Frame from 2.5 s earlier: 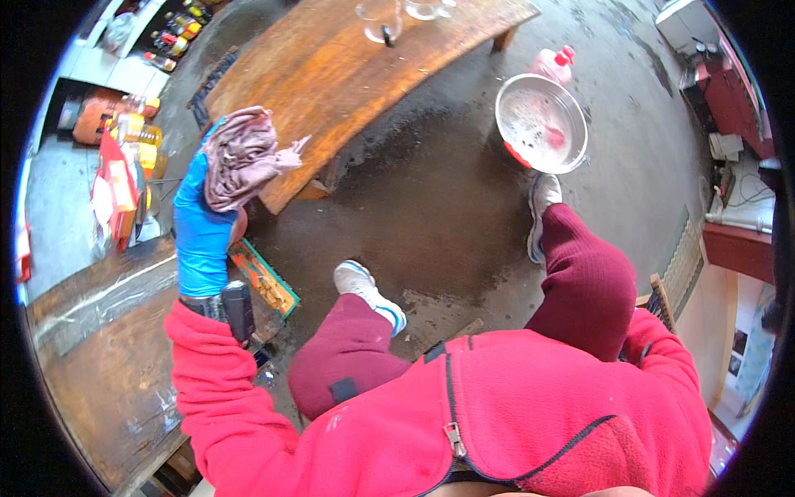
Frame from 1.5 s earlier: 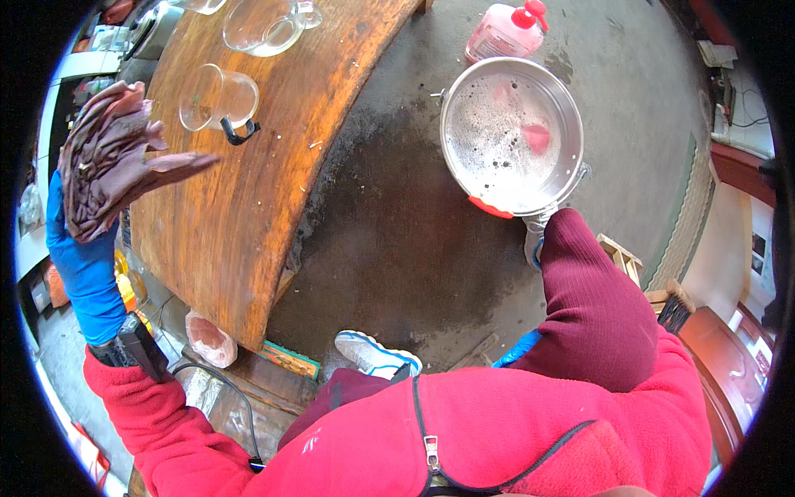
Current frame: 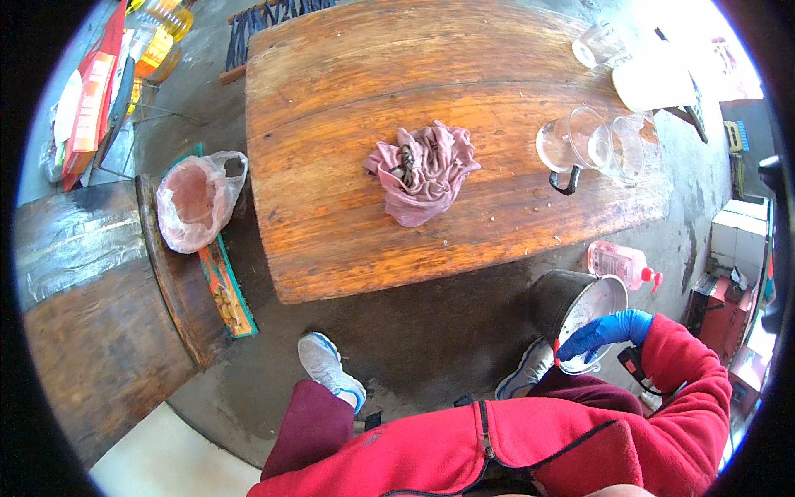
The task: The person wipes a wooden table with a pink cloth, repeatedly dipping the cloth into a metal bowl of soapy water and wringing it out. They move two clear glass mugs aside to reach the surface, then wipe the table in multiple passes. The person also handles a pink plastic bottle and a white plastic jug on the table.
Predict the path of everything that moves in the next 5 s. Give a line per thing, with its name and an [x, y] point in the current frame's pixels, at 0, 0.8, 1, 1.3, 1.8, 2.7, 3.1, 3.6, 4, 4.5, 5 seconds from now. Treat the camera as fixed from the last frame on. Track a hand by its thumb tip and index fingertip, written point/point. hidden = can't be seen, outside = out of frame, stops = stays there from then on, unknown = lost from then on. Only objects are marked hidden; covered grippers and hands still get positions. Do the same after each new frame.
metal bucket with red grip: [581, 318] [581, 318] [581, 318] [581, 318] [581, 318] [581, 318] [581, 318] [583, 307] [613, 288] [625, 282] [639, 290]
pink plastic pump bottle: [620, 265] [620, 265] [620, 265] [620, 265] [620, 265] [628, 246] [623, 235] stops
left hand: [330, 295]/[334, 297] [335, 289]/[337, 288] [327, 305]/[329, 303] [297, 352]/[300, 349] [205, 364]/[211, 357] [374, 308]/[369, 272] [378, 299]/[372, 265] [389, 285]/[383, 257] [382, 277]/[377, 252] [352, 296]/[356, 261] [367, 328]/[371, 285]
right hand: [582, 357]/[560, 359] [558, 356]/[533, 353] [579, 349]/[556, 339] [649, 325]/[642, 313] [607, 326]/[603, 315] [636, 231]/[639, 227] [630, 239]/[645, 219] [611, 286]/[612, 276] [639, 286]/[642, 280] [654, 285]/[659, 279] [711, 320]/[720, 292]

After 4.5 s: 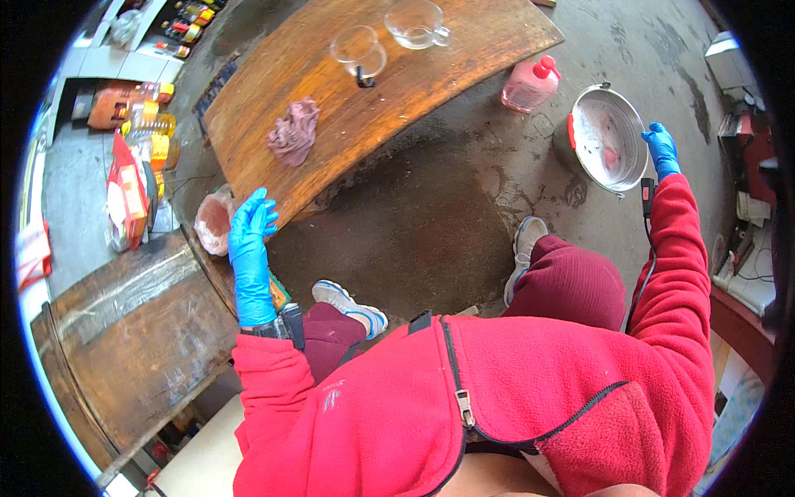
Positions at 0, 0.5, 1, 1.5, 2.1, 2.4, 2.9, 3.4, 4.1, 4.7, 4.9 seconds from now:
pink cloth: [293, 132] [293, 132] [293, 132] [293, 132] [293, 132] [293, 132] [293, 132] [293, 132] [297, 130] [372, 126] [311, 143]
left hand: [256, 208]/[261, 193] [237, 206]/[241, 191] [256, 197]/[262, 187] [192, 244]/[195, 227] [196, 260]/[196, 245] [198, 207]/[203, 196] [170, 181]/[174, 170] [201, 159]/[209, 147] [288, 157]/[273, 130] [389, 144]/[381, 135] [295, 130]/[305, 140]
right hand: [642, 130]/[647, 122] [565, 66]/[550, 32] [409, 192]/[412, 166] [366, 224]/[369, 210] [465, 325]/[473, 329] [470, 316]/[477, 319] [486, 273]/[489, 270] [400, 205]/[406, 207] [392, 154]/[396, 143] [385, 182]/[384, 169] [391, 160]/[391, 148]

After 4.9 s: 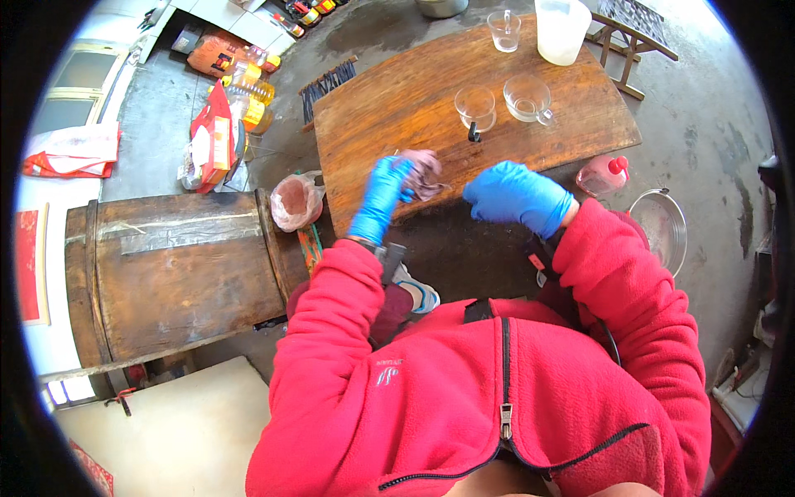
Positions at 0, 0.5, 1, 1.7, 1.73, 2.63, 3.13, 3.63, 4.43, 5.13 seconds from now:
pink cloth: [420, 174] [412, 158] [702, 180] [627, 241] [631, 240] [670, 232] [667, 226] [663, 239] [631, 230] [674, 244]
left hand: [406, 156]/[410, 167] [406, 174]/[390, 131] [432, 118]/[440, 108] [573, 135]/[577, 135] [580, 137]/[583, 137] [655, 224]/[658, 222] [648, 250]/[659, 209] [651, 249]/[647, 246] [621, 224]/[635, 203] [651, 257]/[677, 239]
right hand: [480, 212]/[482, 202] [418, 166]/[411, 121] [715, 182]/[712, 167] [629, 255]/[625, 252] [634, 254]/[629, 250] [679, 248]/[676, 239] [675, 234]/[673, 226] [669, 229]/[660, 228] [625, 244]/[624, 238] [685, 249]/[674, 231]

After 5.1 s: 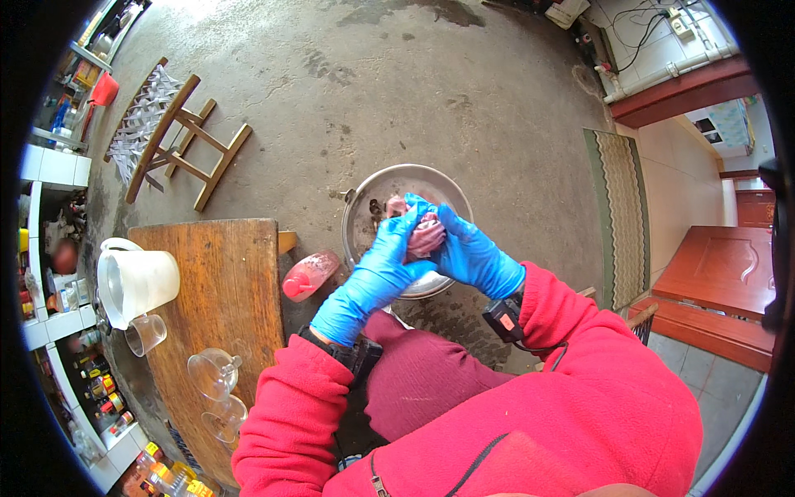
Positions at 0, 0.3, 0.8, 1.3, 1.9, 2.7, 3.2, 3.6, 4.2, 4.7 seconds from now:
pink cloth: [422, 232] [408, 236] [405, 242] [410, 233] [417, 219] [416, 239] [400, 218] [384, 192] [386, 210] [469, 191]
left hand: [427, 266]/[418, 207] [425, 250]/[412, 223] [406, 267]/[388, 227] [384, 274]/[372, 237] [408, 248]/[391, 209] [432, 260]/[423, 236] [385, 229]/[377, 211] [359, 198]/[369, 173] [383, 254]/[372, 220] [448, 211]/[443, 185]
right hand: [436, 210]/[406, 206] [412, 220]/[399, 211] [396, 231]/[389, 209] [400, 250]/[398, 247] [441, 216]/[427, 197] [416, 211]/[413, 209] [429, 196]/[415, 194] [416, 236]/[406, 188] [414, 183]/[406, 179] [469, 243]/[450, 127]

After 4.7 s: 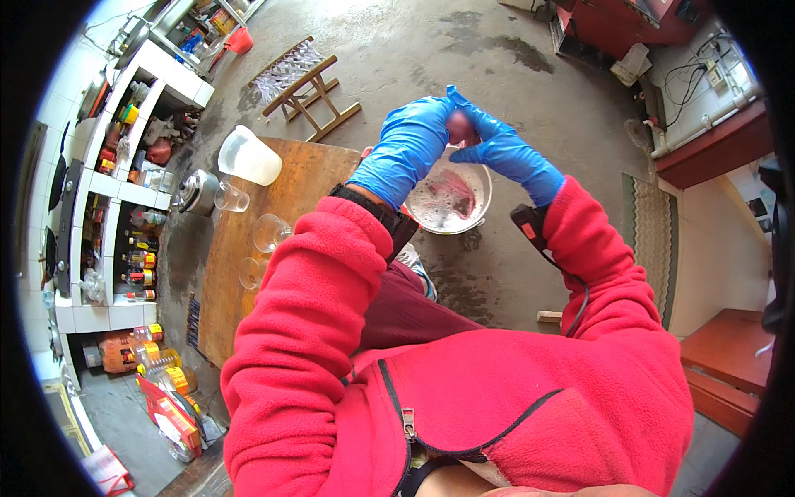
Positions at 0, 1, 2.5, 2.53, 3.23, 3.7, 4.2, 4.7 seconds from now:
pink cloth: [460, 127] [438, 152] [468, 165] [469, 164] [463, 162] [470, 171] [469, 166] [355, 162]
left hand: [446, 131]/[449, 123] [436, 168]/[432, 156] [473, 178]/[477, 162] [473, 176]/[477, 162] [477, 171]/[477, 173] [488, 189]/[476, 196] [478, 180]/[463, 171] [340, 176]/[339, 158]
right hand: [458, 156]/[453, 96] [470, 150]/[467, 121] [466, 135]/[455, 129] [468, 133]/[456, 128] [462, 138]/[450, 136] [457, 141]/[441, 133] [467, 133]/[458, 132] [376, 178]/[355, 123]

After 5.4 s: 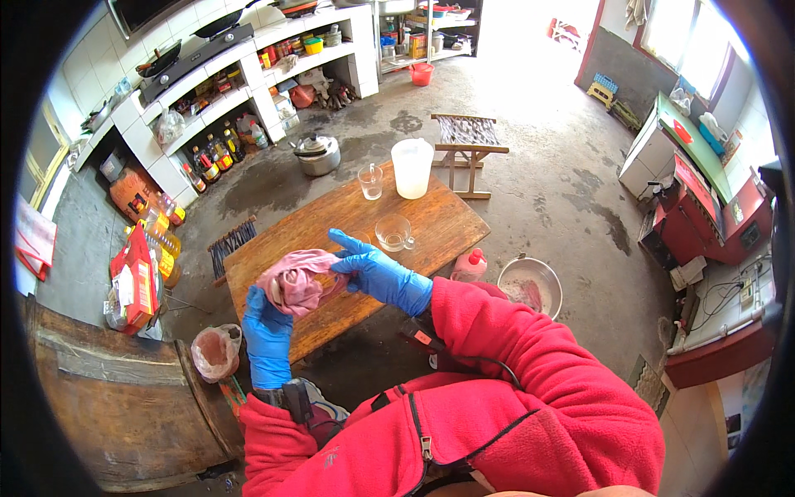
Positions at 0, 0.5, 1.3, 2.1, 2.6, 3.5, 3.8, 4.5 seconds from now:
pink cloth: [299, 281] [291, 287] [277, 304] [386, 302] [308, 313] [275, 320] [251, 348] [345, 309]
left hand: [259, 293]/[262, 279] [266, 291]/[266, 288] [250, 312]/[242, 303] [370, 315]/[370, 298] [315, 307]/[313, 300] [281, 330]/[270, 320] [248, 343]/[250, 341] [342, 313]/[339, 315]
right hand: [336, 266]/[331, 238] [314, 277]/[313, 275] [310, 276]/[304, 265] [340, 372]/[337, 365] [350, 368]/[347, 363] [353, 365]/[341, 358] stops

